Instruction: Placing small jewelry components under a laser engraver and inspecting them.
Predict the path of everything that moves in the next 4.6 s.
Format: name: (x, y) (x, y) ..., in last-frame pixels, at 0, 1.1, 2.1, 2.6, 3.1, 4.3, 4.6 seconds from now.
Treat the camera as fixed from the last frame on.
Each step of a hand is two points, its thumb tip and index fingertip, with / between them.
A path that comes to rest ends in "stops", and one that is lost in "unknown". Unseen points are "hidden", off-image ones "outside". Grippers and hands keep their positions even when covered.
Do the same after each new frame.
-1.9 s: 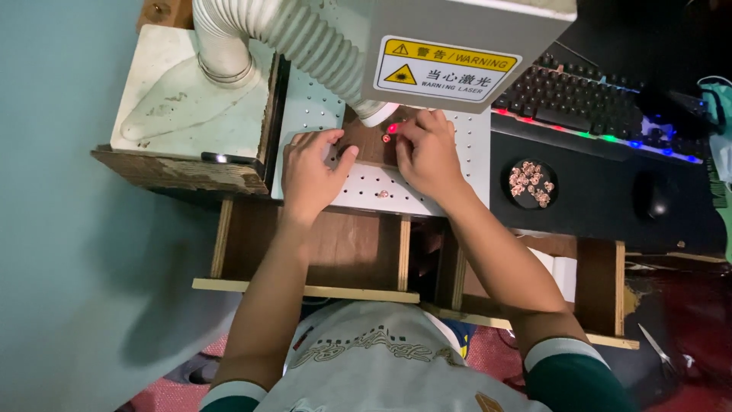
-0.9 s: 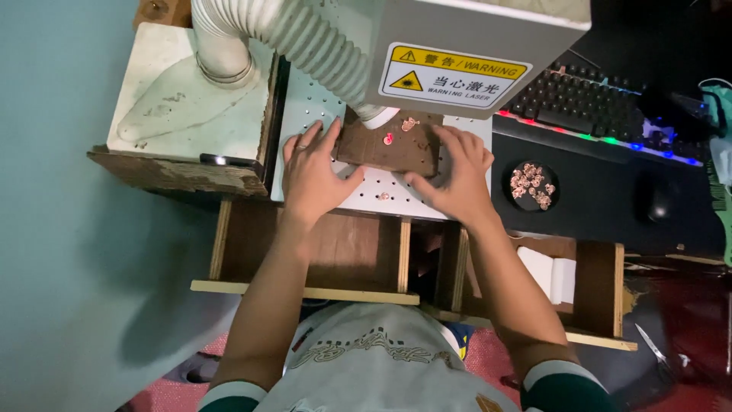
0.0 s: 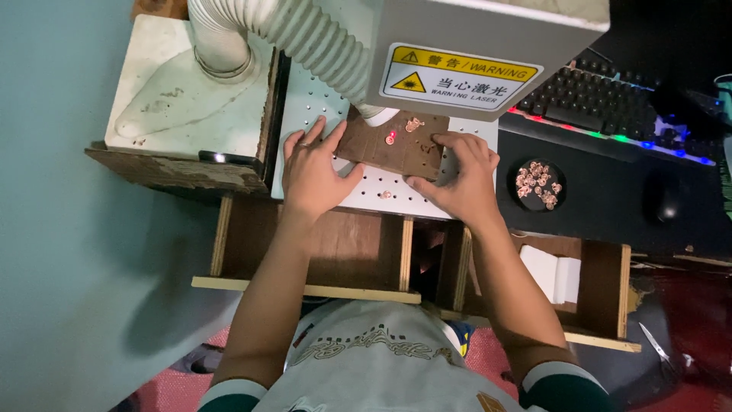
small rose-gold pendant: (390, 138) (390, 138) (390, 138) (390, 138) (390, 138) (412, 213) (420, 235)
left hand: (363, 166)/(343, 122) (363, 167)/(345, 122) (365, 167)/(342, 120) (369, 168)/(339, 116) (363, 163)/(336, 116) (414, 224)/(407, 201) (420, 243)/(406, 223)
right hand: (410, 183)/(436, 141) (412, 182)/(436, 139) (410, 186)/(441, 133) (406, 187)/(450, 124) (443, 129)/(442, 119) (420, 214)/(415, 212) (423, 244)/(423, 233)

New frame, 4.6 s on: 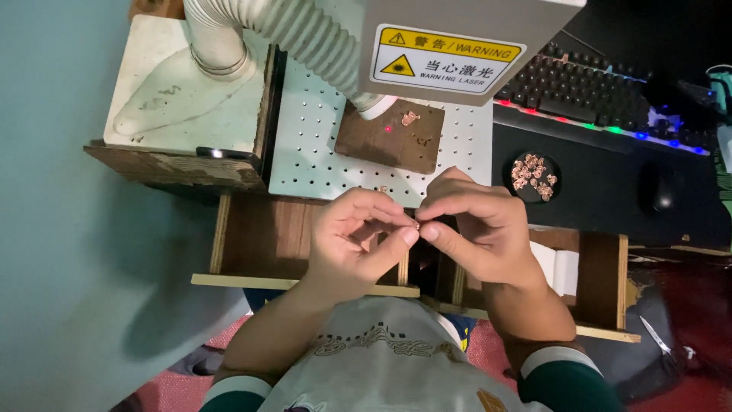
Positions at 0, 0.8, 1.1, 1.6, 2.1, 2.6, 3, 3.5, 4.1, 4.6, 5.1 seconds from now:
small rose-gold pendant: (416, 223) (427, 251) (428, 260) (426, 260) (459, 133) hidden hidden hidden hidden hidden hidden
left hand: (416, 231)/(403, 212) (425, 259)/(405, 225) (425, 268)/(406, 233) (424, 270)/(405, 238) (358, 181)/(346, 172) (356, 150)/(352, 125) (353, 155)/(352, 128) (354, 157)/(349, 129) (346, 143)/(329, 124) (387, 188)/(380, 171) (393, 179)/(394, 171)
right hand: (420, 232)/(420, 221) (433, 244)/(425, 249) (435, 251)/(424, 256) (436, 254)/(424, 256) (466, 126)/(459, 133) (416, 113)/(413, 102) (403, 93)/(418, 68) (383, 197)/(382, 189) (396, 175)/(394, 170) (406, 178)/(392, 177) (416, 175)/(409, 162)

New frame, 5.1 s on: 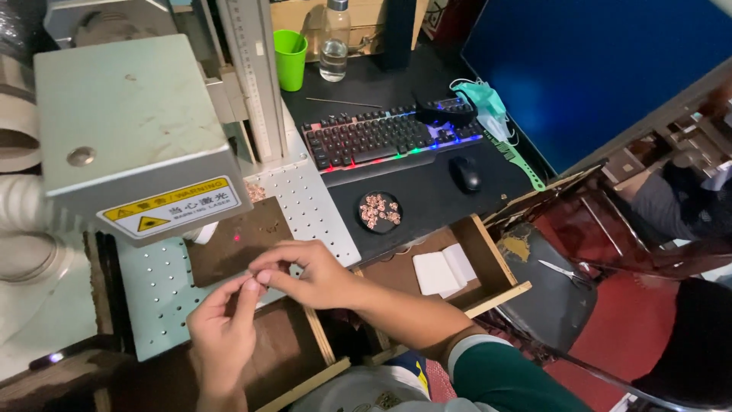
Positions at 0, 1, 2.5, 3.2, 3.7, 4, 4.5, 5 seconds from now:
small rose-gold pendant: hidden (277, 272) (241, 261) (238, 239) stops
left hand: (253, 284)/(254, 275) (282, 277)/(286, 272) (204, 265)/(196, 262) (204, 267)/(186, 258) (212, 265)/(193, 257) (211, 265)/(192, 257) (221, 271)/(183, 251) (230, 279)/(184, 251)
right hand: (260, 275)/(251, 267) (291, 262)/(286, 272) (240, 251)/(240, 252) (240, 233)/(236, 231) (250, 234)/(242, 237) (247, 239)/(241, 240) (248, 239)/(235, 234) (274, 265)/(269, 228)

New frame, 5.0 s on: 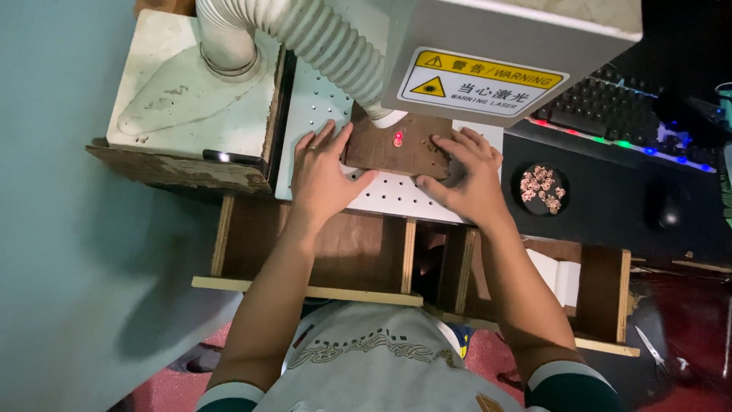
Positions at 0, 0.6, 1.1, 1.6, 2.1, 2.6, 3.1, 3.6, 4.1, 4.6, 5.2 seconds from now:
small rose-gold pendant: (397, 141) (397, 141) (397, 141) (397, 141) (397, 141) (397, 141) (397, 141) (397, 141) (399, 138) (413, 163) (437, 226)
left hand: (375, 172)/(349, 122) (374, 174)/(351, 124) (375, 173)/(352, 124) (373, 176)/(350, 125) (375, 175)/(349, 125) (378, 174)/(351, 122) (377, 173)/(351, 122) (377, 174)/(348, 123) (374, 171)/(346, 122) (387, 181)/(386, 160) (433, 236)/(396, 191)
right hand: (419, 183)/(434, 144) (419, 184)/(435, 143) (420, 184)/(436, 144) (420, 183)/(435, 143) (420, 184)/(436, 143) (420, 184)/(436, 144) (421, 185)/(435, 143) (426, 163)/(441, 130) (404, 141)/(398, 136) (420, 159)/(420, 157) (445, 223)/(435, 222)

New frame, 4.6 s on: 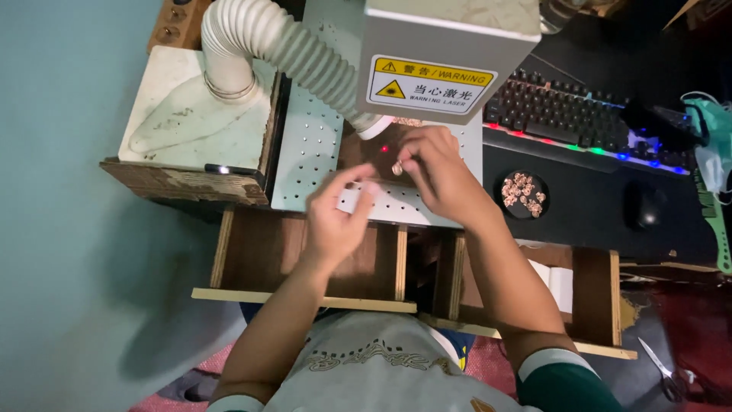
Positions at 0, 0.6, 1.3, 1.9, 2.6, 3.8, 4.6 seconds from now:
small rose-gold pendant: (397, 168) (416, 218) (417, 224) (421, 238) (417, 246) (417, 243) (417, 254)
left hand: (373, 186)/(371, 166) (413, 228)/(379, 190) (416, 236)/(381, 197) (425, 251)/(386, 210) (432, 257)/(419, 240) (422, 256)/(395, 214) (415, 257)/(415, 250)
right hand: (403, 164)/(403, 163) (421, 213)/(413, 215) (425, 217)/(414, 222) (431, 229)/(418, 233) (432, 237)/(422, 235) (426, 242)/(415, 239) (423, 252)/(415, 254)

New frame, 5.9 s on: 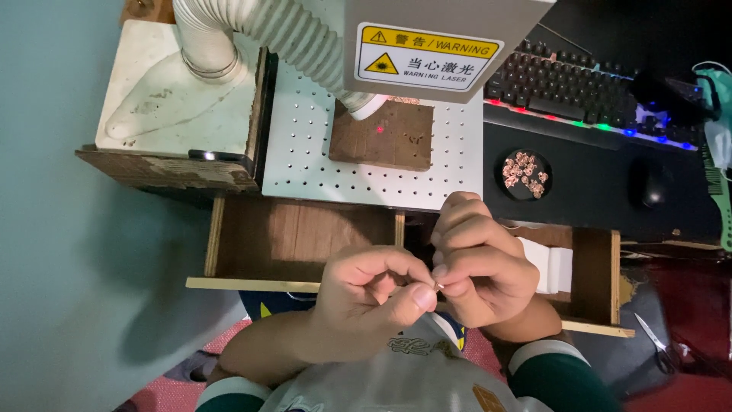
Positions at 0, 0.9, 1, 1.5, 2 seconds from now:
left hand: (428, 289)/(431, 292) (428, 290)/(429, 288) (427, 288)/(429, 286) (386, 197)/(389, 188) (368, 179)/(371, 176)
right hand: (446, 283)/(436, 273) (449, 280)/(437, 273) (448, 276)/(436, 270) (453, 110)/(443, 112) (423, 74)/(419, 66)

